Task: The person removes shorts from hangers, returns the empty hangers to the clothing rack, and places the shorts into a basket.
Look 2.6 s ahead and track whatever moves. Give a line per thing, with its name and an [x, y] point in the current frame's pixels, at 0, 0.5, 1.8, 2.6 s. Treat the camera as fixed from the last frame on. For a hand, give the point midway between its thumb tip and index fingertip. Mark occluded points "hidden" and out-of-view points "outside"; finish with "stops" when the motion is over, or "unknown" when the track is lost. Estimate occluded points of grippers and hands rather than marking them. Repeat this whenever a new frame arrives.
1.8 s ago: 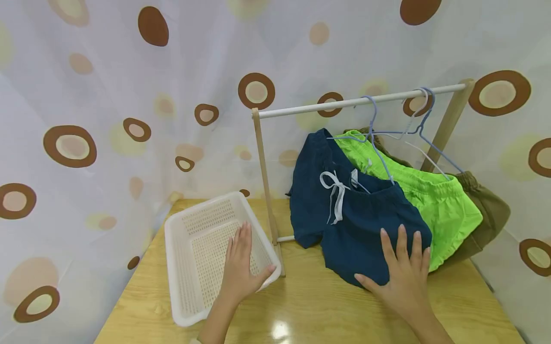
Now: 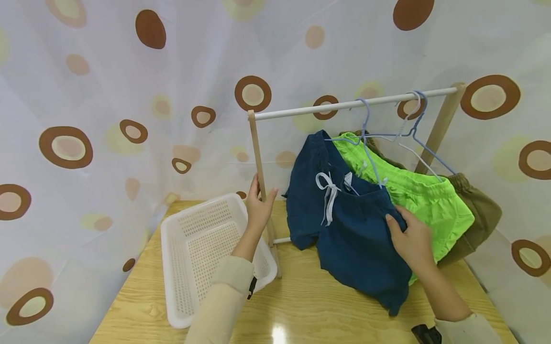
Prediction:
navy blue shorts: [349, 218] [349, 216] [368, 217] [390, 236]
blue wire hanger: [361, 150] [361, 150] [375, 146] [402, 171]
right hand: [393, 208] [394, 209] [424, 208] [465, 235]

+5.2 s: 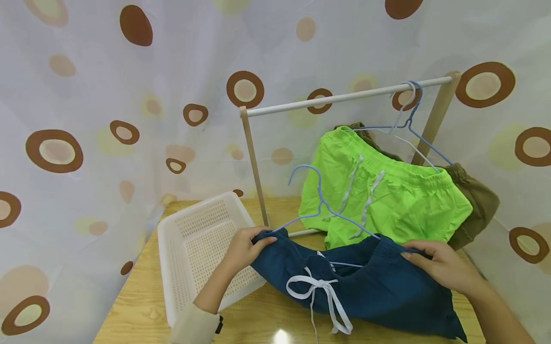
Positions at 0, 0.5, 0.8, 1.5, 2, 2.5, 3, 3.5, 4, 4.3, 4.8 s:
navy blue shorts: [362, 285] [353, 271] [349, 269] [352, 274] [351, 278] [351, 282] [350, 284] [345, 281] [340, 282] [337, 282] [327, 285]
blue wire hanger: [322, 221] [311, 216] [305, 217] [299, 218] [293, 219] [292, 222] [294, 228] [290, 220] [299, 219] [312, 220] [322, 220]
left hand: [282, 234] [271, 230] [264, 233] [258, 238] [257, 241] [256, 246] [255, 251] [253, 247] [262, 242] [271, 242] [280, 241]
right hand: [401, 248] [401, 231] [414, 232] [427, 240] [431, 249] [435, 254] [431, 255] unknown

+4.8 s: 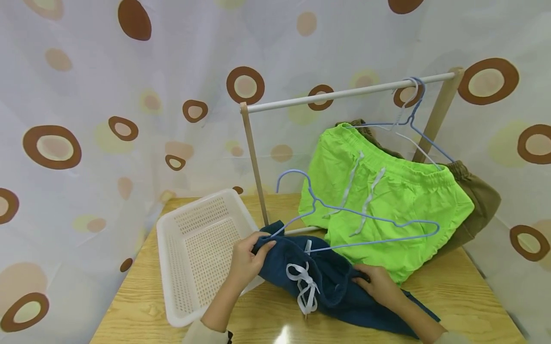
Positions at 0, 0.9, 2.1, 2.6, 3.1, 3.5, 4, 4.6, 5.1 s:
navy blue shorts: [327, 283] [332, 282] [337, 283] [340, 282] [336, 285] stops
blue wire hanger: [322, 218] [326, 217] [363, 233] [401, 236] [398, 215] [395, 199] [379, 187] [364, 168] [331, 155]
left hand: [280, 238] [281, 236] [289, 220] [289, 220] [307, 232] [317, 240] [291, 212] [264, 172] [267, 173]
right hand: [353, 272] [435, 224] [476, 265] [531, 281] unknown

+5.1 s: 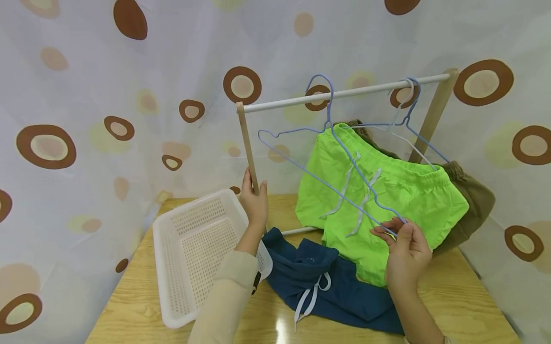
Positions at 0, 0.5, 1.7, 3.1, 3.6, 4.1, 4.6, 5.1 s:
navy blue shorts: [336, 289] [336, 289] [336, 289] [314, 280] [307, 279] stops
blue wire hanger: [327, 155] [311, 158] [305, 158] stops
left hand: [264, 173] [261, 173] [262, 174] [261, 175] [261, 175] [253, 192] [201, 223] [173, 253]
right hand: [398, 219] [373, 217] [339, 249] [314, 277] stops

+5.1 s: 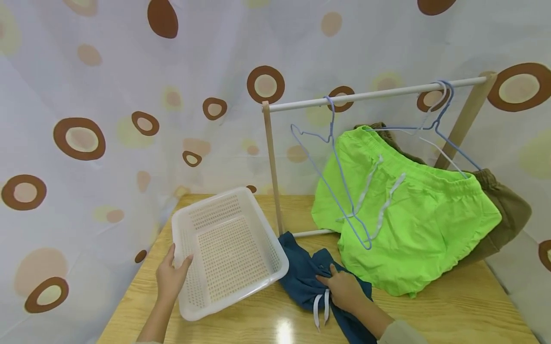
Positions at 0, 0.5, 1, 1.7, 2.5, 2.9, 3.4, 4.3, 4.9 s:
navy blue shorts: [320, 280] [320, 280] [327, 285] [295, 247] [233, 262] [229, 275] [226, 271] [235, 262] [235, 262]
left hand: [192, 247] [188, 258] [189, 261] [191, 261] [191, 261] [190, 261] [191, 261] [190, 261] [212, 225]
right hand: [328, 280] [330, 278] [343, 270] [319, 226] [244, 248] [249, 270] [257, 253] [336, 256] [384, 243]

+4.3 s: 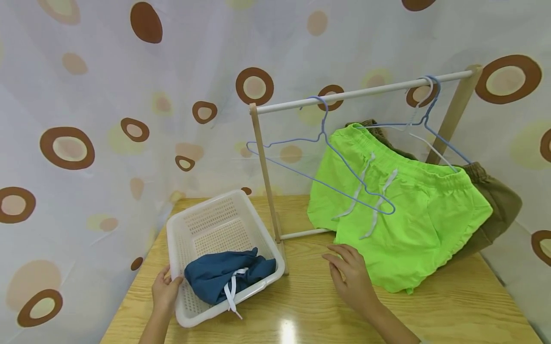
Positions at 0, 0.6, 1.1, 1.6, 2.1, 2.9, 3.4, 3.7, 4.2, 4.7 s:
neon green shorts: [399, 205] [399, 205] [399, 205] [399, 205] [399, 205] [393, 206] [392, 204] [393, 200] [413, 233] [417, 263]
white wire hanger: [407, 134] [407, 134] [407, 134] [407, 134] [407, 134] [404, 134] [399, 129] [401, 124] [426, 162] [437, 197]
left hand: [185, 267] [206, 229] [244, 203] [268, 183] [277, 179] stops
right hand: [331, 256] [377, 241] [428, 224] [459, 199] [465, 186] [457, 181] [457, 173] [473, 169] [499, 210] [503, 253]

